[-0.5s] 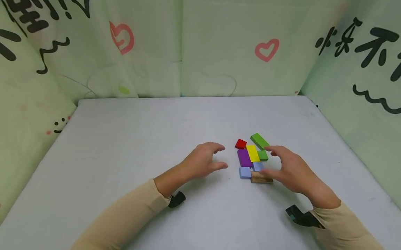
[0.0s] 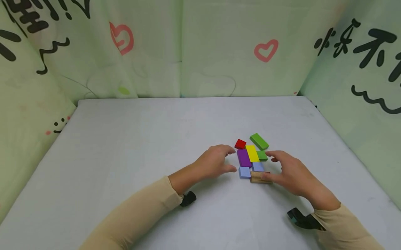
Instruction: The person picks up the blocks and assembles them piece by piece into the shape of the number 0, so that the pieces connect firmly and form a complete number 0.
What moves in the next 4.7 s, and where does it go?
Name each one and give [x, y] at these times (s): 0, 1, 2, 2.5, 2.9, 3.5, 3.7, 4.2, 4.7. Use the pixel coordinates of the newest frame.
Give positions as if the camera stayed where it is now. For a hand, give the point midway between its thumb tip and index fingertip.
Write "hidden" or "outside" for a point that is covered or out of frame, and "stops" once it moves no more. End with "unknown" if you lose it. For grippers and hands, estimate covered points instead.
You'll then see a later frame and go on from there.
light blue square block: [245, 172] [245, 172] [244, 176] [244, 180] stops
left hand: [240, 160] [249, 171] [250, 173] [249, 178] [248, 178] [246, 178] [246, 177] [248, 176] [246, 174]
right hand: [266, 164] [267, 174] [267, 178] [267, 180] stops

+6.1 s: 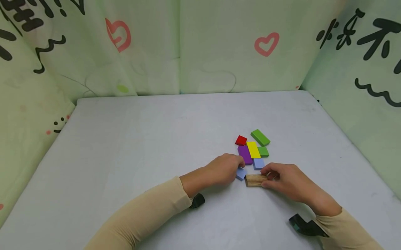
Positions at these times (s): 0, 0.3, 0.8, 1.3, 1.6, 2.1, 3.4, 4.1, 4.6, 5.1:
light blue square block: [259, 164] [259, 164] [259, 164] [259, 164] [259, 164] [259, 164] [259, 164] [264, 166] [266, 168] [266, 169]
left hand: [244, 169] [244, 169] [246, 169] [250, 174] [253, 175] stops
right hand: [265, 178] [265, 178] [265, 178] [265, 179] [265, 179] [265, 178] [264, 163] [268, 164] [270, 167] [270, 169]

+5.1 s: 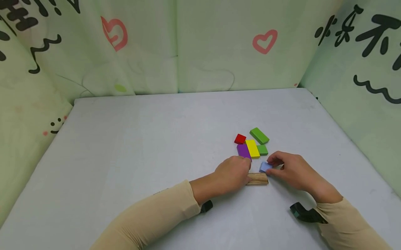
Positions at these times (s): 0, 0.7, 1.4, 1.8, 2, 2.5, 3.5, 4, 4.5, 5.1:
right hand: [270, 167] [270, 168] [271, 168] [270, 168] [270, 168] [270, 167] [260, 148] [255, 147] [255, 148] [257, 143]

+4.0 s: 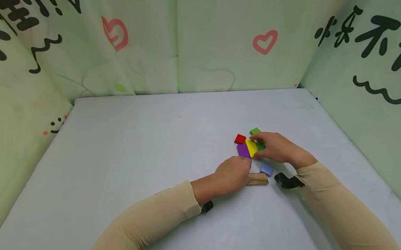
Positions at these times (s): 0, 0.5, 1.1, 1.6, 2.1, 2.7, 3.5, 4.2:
long yellow block: [253, 149] [252, 148] [253, 144] [263, 145] [274, 154] [277, 161] [276, 163] [275, 160]
right hand: [255, 147] [255, 148] [257, 143] [268, 145] [277, 152] [279, 159] [278, 162] [277, 158]

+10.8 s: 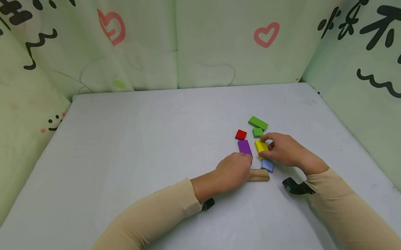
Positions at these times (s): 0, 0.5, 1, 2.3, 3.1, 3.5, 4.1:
right hand: [263, 148] [263, 148] [266, 144] [262, 132] stops

